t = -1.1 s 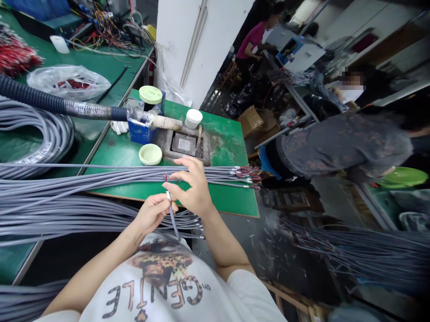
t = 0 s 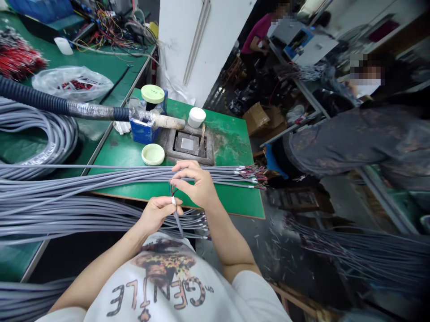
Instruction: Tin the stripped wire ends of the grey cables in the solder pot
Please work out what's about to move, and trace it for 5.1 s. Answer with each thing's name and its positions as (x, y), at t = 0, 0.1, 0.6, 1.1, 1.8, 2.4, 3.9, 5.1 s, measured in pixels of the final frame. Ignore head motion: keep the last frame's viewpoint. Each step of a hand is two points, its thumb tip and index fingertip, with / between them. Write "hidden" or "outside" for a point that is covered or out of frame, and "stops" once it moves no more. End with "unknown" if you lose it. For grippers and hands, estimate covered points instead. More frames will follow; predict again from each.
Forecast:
grey cable with stripped wire ends: (177, 216) (177, 215) (177, 211) (171, 212) (175, 214) (177, 214) (172, 210) (185, 142)
left hand: (176, 206)/(180, 203) (177, 206)/(180, 201) (178, 205)/(178, 202) (167, 201)/(173, 200) (174, 205)/(177, 201) (178, 204)/(179, 199) (171, 199)/(176, 197) (186, 218)/(187, 218)
right hand: (172, 180)/(173, 184) (173, 179)/(173, 184) (194, 170)/(192, 177) (191, 179)/(190, 184) (179, 184)/(177, 188) (182, 185)/(180, 188) (183, 181)/(179, 179) (160, 134)/(157, 136)

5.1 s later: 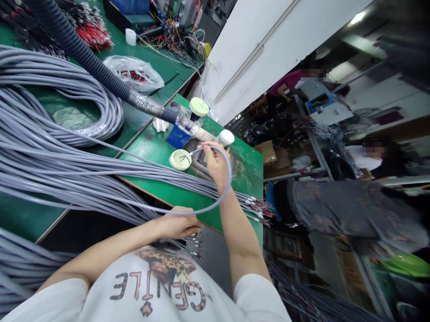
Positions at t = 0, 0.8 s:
grey cable with stripped wire ends: (227, 161) (251, 160)
right hand: (206, 145)/(201, 146) (230, 142)/(224, 143)

